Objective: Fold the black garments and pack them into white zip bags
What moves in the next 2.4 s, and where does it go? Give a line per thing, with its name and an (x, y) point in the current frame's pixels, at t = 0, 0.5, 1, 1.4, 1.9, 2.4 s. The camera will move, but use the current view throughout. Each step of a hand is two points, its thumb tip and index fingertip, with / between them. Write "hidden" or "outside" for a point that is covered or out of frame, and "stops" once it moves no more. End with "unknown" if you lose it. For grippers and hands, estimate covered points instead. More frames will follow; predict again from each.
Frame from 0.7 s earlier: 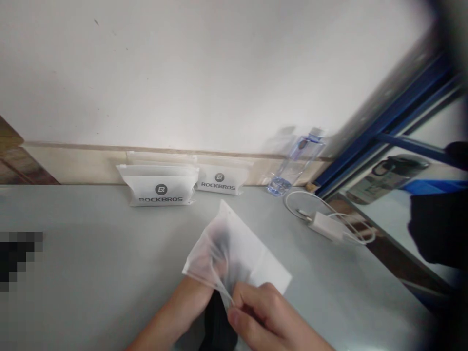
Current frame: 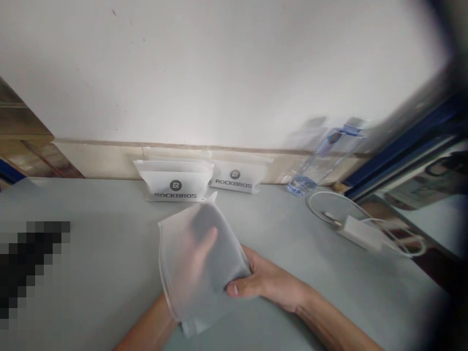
translucent white zip bag: (203, 265) (231, 247) (219, 266) (219, 266) (235, 208) (234, 190)
folded black garment: (235, 267) (234, 243) (239, 276) (231, 274) (235, 215) (233, 196)
right hand: (231, 297)/(211, 258) (255, 248)/(238, 236) (265, 256)/(278, 276) (259, 255)/(284, 272) (290, 199)/(299, 222) (269, 195)/(271, 189)

